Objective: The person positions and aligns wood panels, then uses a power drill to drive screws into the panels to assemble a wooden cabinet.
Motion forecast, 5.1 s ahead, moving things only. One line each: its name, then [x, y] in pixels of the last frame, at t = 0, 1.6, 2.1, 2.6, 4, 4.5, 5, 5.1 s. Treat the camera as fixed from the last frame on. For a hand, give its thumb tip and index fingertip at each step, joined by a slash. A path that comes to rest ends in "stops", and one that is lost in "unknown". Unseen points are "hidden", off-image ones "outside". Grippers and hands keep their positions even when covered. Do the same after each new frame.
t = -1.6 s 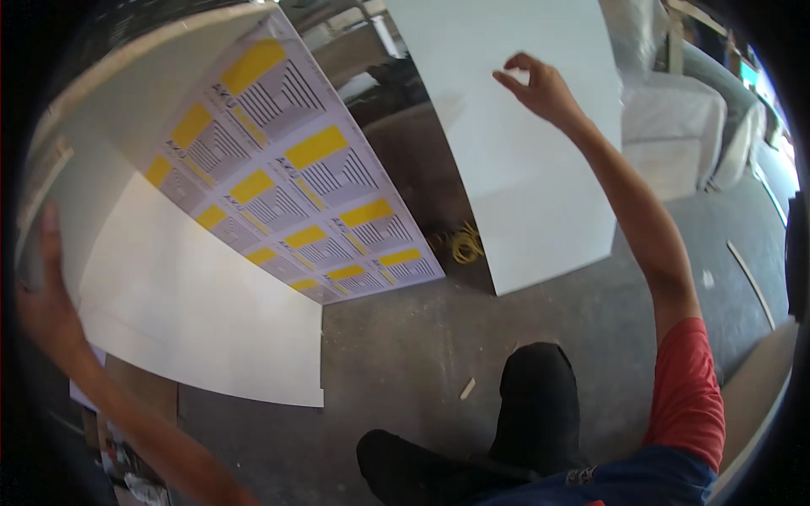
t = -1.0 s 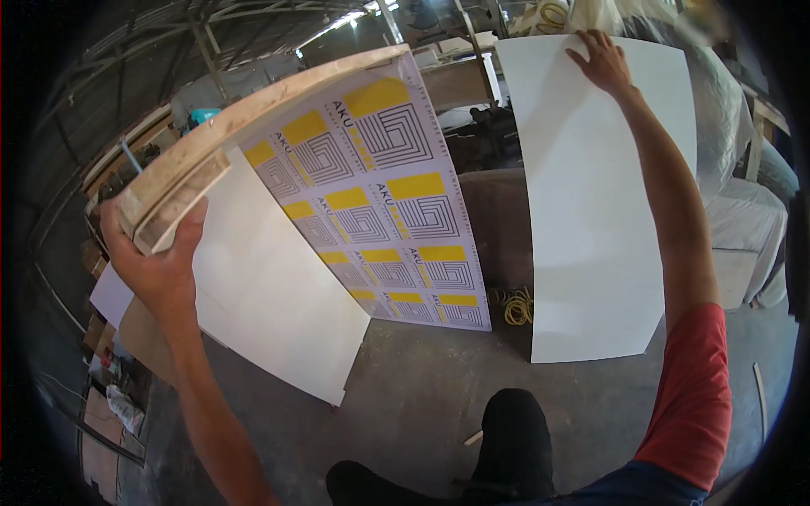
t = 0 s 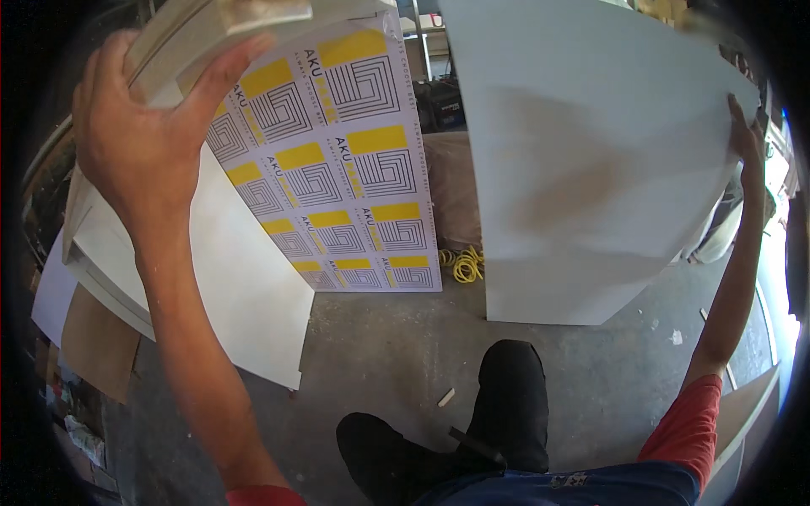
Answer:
large plywood panel with one white face: [589, 171] hidden hidden hidden hidden [614, 256] [584, 289] [585, 275]
left hand: [246, 59]/[153, 29] [363, 37]/[360, 41] [356, 30]/[341, 45] [342, 49]/[341, 61] unknown

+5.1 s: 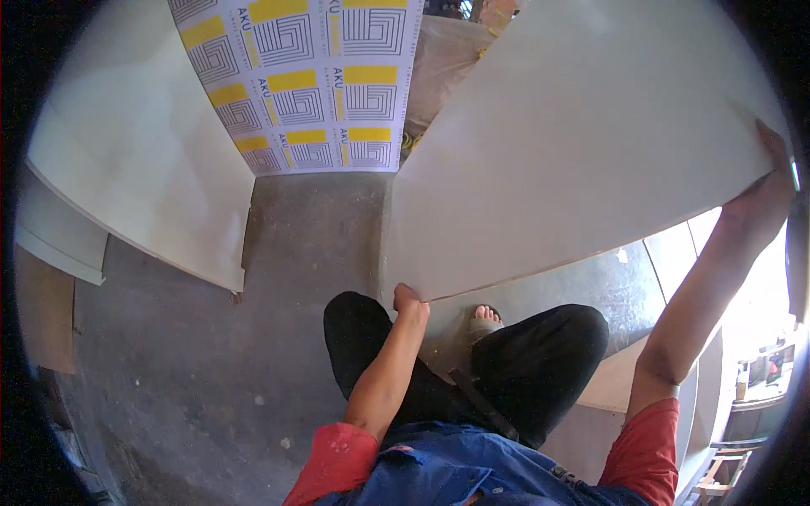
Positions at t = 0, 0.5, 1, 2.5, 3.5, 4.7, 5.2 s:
large plywood panel with one white face: [582, 145] [583, 64] [596, 60] outside [177, 126] [286, 11] [191, 149]
left hand: [406, 283]/[407, 276] [378, 246]/[360, 246] unknown

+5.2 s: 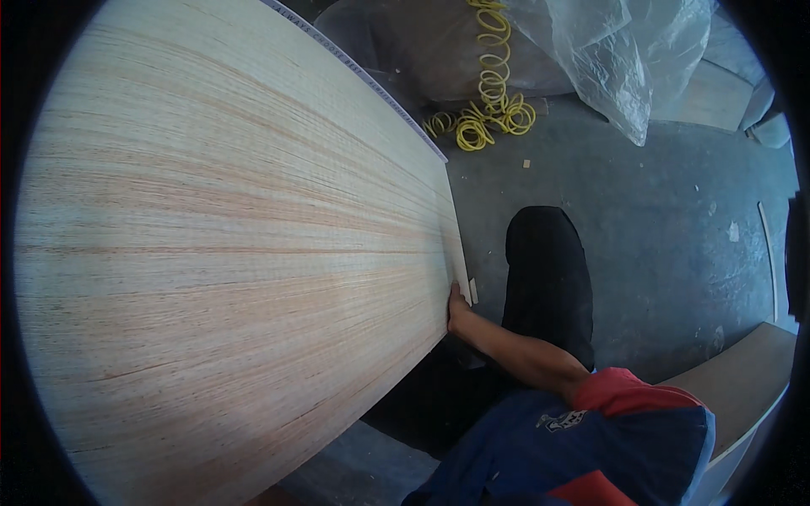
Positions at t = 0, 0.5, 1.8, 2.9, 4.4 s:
large plywood panel with one white face: [240, 240] [186, 278] outside [162, 493] [182, 503]
right hand: [453, 279]/[449, 293] [454, 266]/[435, 279] unknown

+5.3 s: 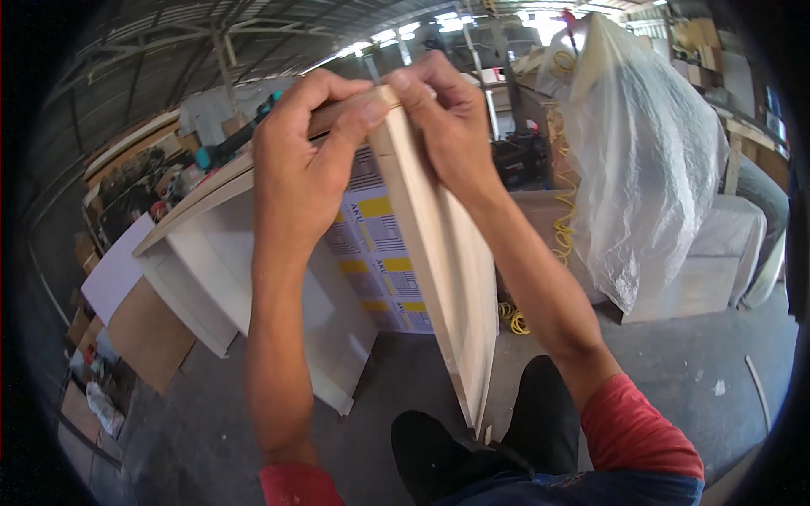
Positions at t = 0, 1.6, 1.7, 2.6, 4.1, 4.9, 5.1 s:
large plywood panel with one white face: [449, 266] [448, 249] [446, 250] hidden hidden hidden hidden
teal and black cordless drill: [232, 143] [232, 143] [232, 143] [232, 143] [258, 174] [345, 29] [382, 32]
left hand: [371, 108]/[360, 109] [329, 110]/[367, 97] [330, 111]/[368, 96] [418, 249]/[420, 226] [329, 243]/[377, 223] [340, 236]/[380, 223] [325, 209]/[362, 204]
right hand: [391, 83]/[387, 94] [380, 102]/[372, 84] [382, 101]/[373, 83] [442, 179]/[427, 152] [262, 185]/[253, 171] [384, 27]/[382, 40] [429, 31]/[403, 44]

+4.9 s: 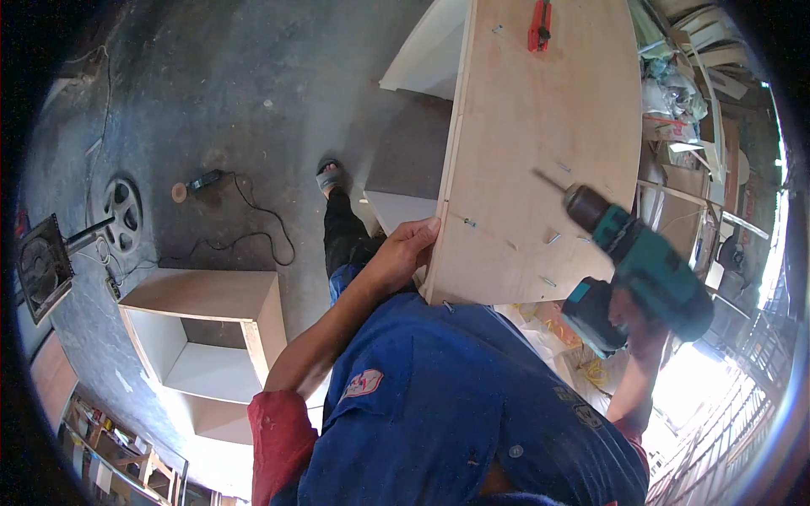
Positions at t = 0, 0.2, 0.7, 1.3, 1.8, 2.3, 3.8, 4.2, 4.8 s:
teal and black cordless drill: [637, 272] [610, 296] [595, 304] [600, 304] [595, 308] [599, 311] [572, 314] [596, 293] [646, 86]
left hand: [435, 220]/[458, 228] [441, 226]/[461, 229] [462, 245]/[467, 235] [464, 246]/[469, 237] [466, 245]/[471, 236] [445, 231]/[464, 235] [447, 234]/[466, 239] [451, 180]/[467, 193] [467, 40]/[499, 56]
right hand: [617, 300]/[622, 284] [589, 324]/[603, 297] [576, 340]/[582, 302] [582, 338]/[599, 284] [586, 343]/[604, 287] [593, 346]/[608, 282] [571, 320]/[573, 290] [593, 309]/[587, 273] [623, 100]/[622, 102]

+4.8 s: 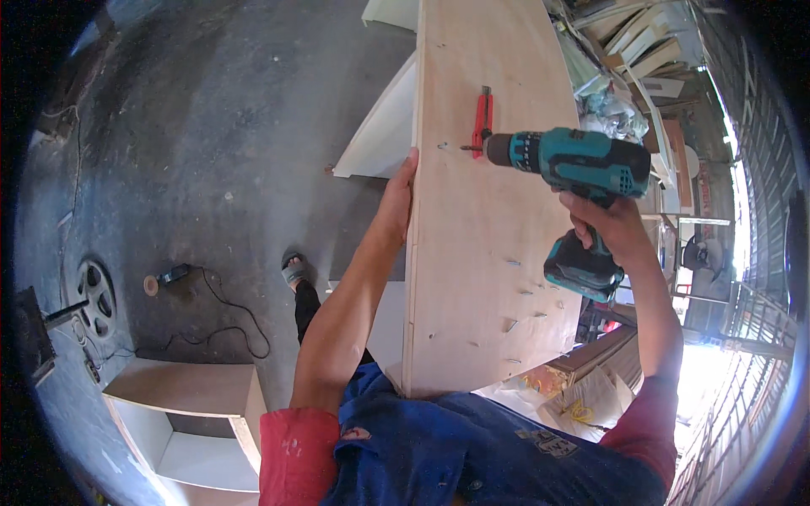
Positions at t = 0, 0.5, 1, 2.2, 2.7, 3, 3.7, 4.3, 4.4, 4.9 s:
large plywood panel with one white face: hidden hidden hidden hidden hidden hidden hidden [398, 382] [400, 381] [391, 366]
teal and black cordless drill: [585, 183] [575, 166] [574, 153] [559, 122] [549, 123] [556, 179] [476, 236] stops
left hand: [414, 149]/[444, 156] [411, 150]/[441, 156] [445, 164]/[444, 155] [447, 167]/[445, 156] [448, 166]/[446, 158] [425, 182]/[438, 182] [402, 384]/[400, 353] [404, 373]/[404, 359] [406, 370]/[405, 358] [400, 363]/[396, 357]
right hand: [563, 200]/[563, 197] [550, 185]/[549, 179] [548, 174]/[558, 178] [540, 157]/[552, 155] [541, 168]/[535, 123] [547, 213]/[548, 174] [479, 312]/[488, 287] [421, 383]/[426, 368] [425, 381]/[432, 365] [434, 375]/[466, 367]

